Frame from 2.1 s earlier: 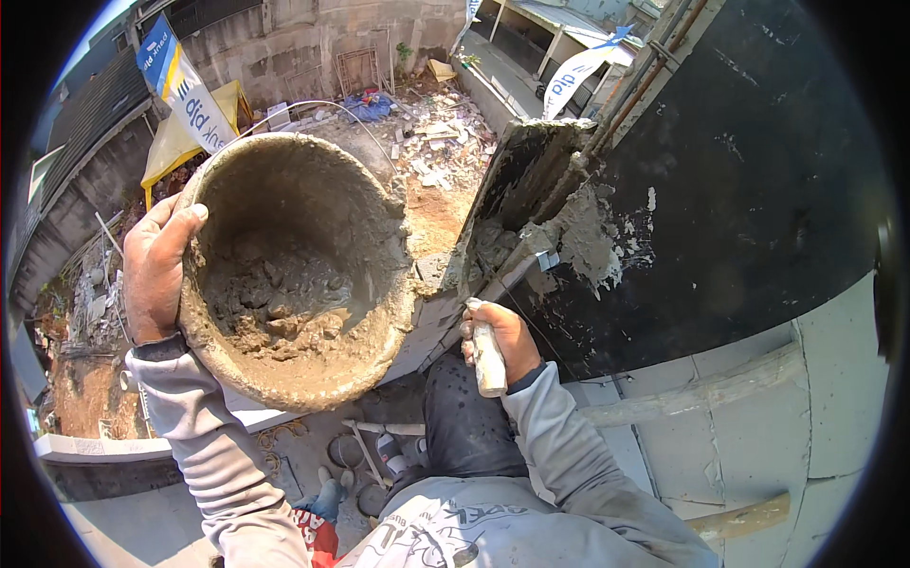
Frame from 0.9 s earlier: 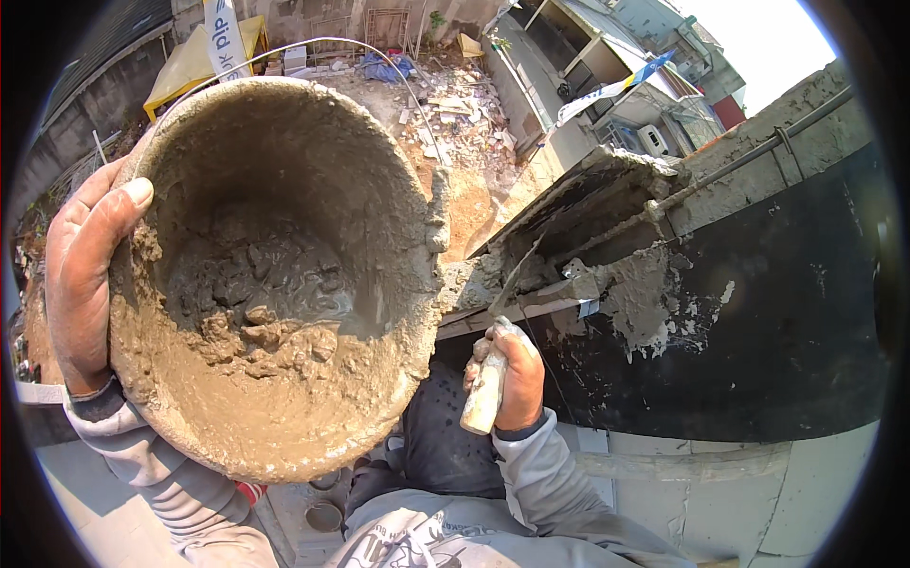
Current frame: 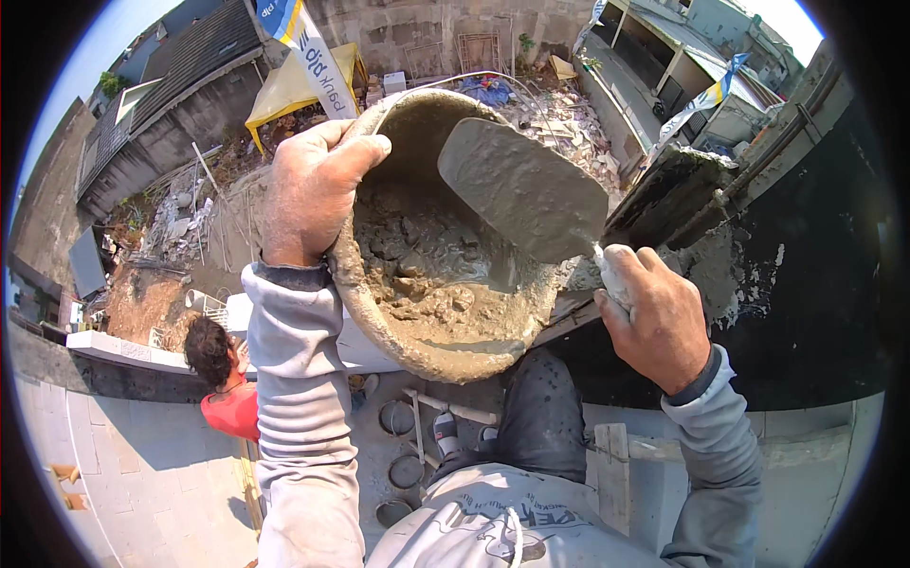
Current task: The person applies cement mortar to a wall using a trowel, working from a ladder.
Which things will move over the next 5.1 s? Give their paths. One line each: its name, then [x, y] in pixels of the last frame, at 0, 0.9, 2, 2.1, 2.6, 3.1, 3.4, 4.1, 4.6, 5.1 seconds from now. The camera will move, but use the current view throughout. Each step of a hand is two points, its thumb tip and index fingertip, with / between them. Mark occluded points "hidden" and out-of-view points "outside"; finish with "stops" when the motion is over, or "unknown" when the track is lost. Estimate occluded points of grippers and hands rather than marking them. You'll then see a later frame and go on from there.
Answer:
mortar-coated bucket: [441, 241] [454, 245] [481, 244] [485, 248] [462, 239] [463, 233] [495, 238] stops
wooden-handled steel trowel: [557, 220] [505, 173] [483, 310] [488, 312] [523, 272] [672, 229] [686, 220] [676, 181] [674, 207] [692, 170]
left hand: [383, 141]/[388, 138] [396, 155]/[401, 141] [427, 165]/[425, 146] [430, 161]/[427, 143] [379, 154]/[384, 140] [373, 149]/[383, 134] [427, 141]/[431, 124] [440, 154]/[441, 131] [435, 147]/[440, 131] [447, 150]/[450, 130]
right hand: [609, 298]/[615, 265] [539, 200]/[538, 177] [520, 336]/[519, 323] [522, 337]/[518, 314] [579, 318]/[577, 294] [674, 282]/[672, 283] [673, 221]/[666, 224] [667, 187]/[658, 194] [671, 197]/[654, 200] [687, 164]/[678, 163]

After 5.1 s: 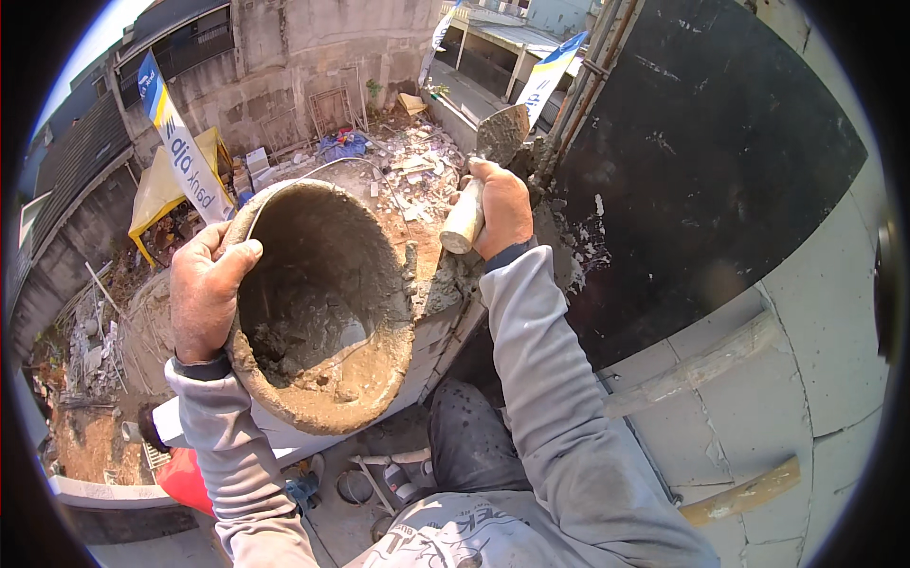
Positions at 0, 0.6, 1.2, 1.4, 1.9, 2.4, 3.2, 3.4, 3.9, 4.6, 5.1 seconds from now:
mortar-coated bucket: [317, 304] [312, 305] [308, 302] [307, 303] [304, 304] [290, 304] [316, 309] [298, 310] [307, 311] [304, 304] [294, 301]
wooden-handled steel trowel: [486, 168] [463, 185] [431, 336] [446, 311] [448, 303] [458, 290] [327, 240] [334, 270] [360, 341] [352, 328] [424, 263]
left hand: [251, 244]/[256, 224] [241, 247]/[247, 226] [219, 242]/[227, 225] [215, 247]/[222, 228] [213, 250]/[218, 232] [202, 247]/[211, 231] [251, 240]/[253, 229] [232, 245]/[238, 234] [246, 253]/[247, 240] [228, 249]/[230, 238] [210, 247]/[218, 235]
right hand: [479, 165]/[472, 167] [452, 195]/[448, 193] [422, 352]/[422, 354] [444, 324]/[440, 330] [454, 303]/[447, 309] [455, 289]/[451, 295] [353, 258]/[349, 234] [363, 287]/[362, 271] [402, 339]/[396, 324] [408, 343]/[402, 325] [469, 303]/[468, 291]

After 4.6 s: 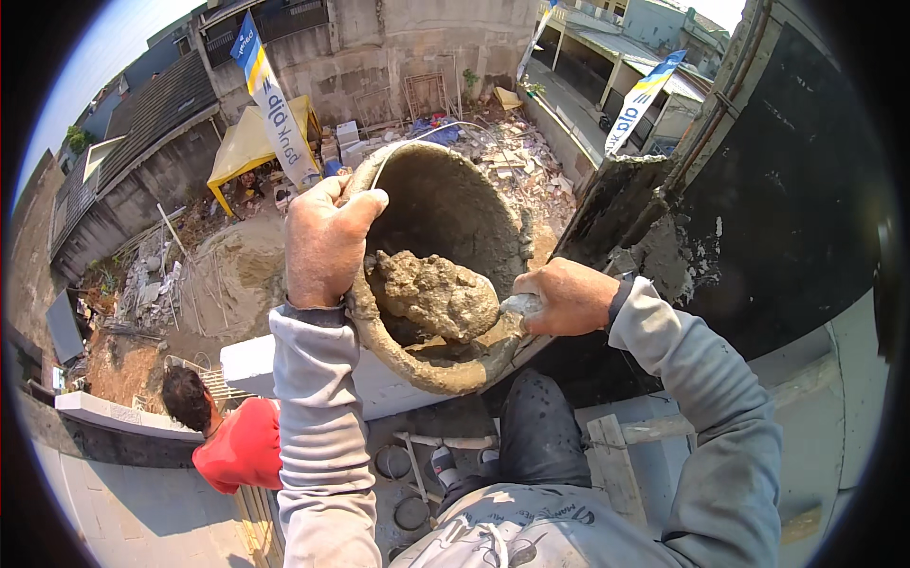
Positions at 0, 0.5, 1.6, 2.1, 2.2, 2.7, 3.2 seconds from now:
mortar-coated bucket: [438, 267] [424, 263] [427, 264] [429, 268] [419, 262] [414, 268] [402, 256]
wooden-handled steel trowel: [472, 301] [560, 250] [626, 224] [542, 308] [557, 328] [578, 269] [561, 293]
left hand: [369, 197]/[366, 188] [345, 192]/[351, 184] [351, 185]/[357, 174] [351, 194]/[356, 182] [333, 191]/[340, 181] [323, 202]/[330, 188] [314, 200]/[326, 186]
right hand: [528, 324]/[521, 307] [598, 295]/[594, 284] [623, 230]/[613, 238] [544, 342]/[547, 338] [554, 346]/[550, 350] [579, 269]/[572, 275] [568, 294]/[560, 304]

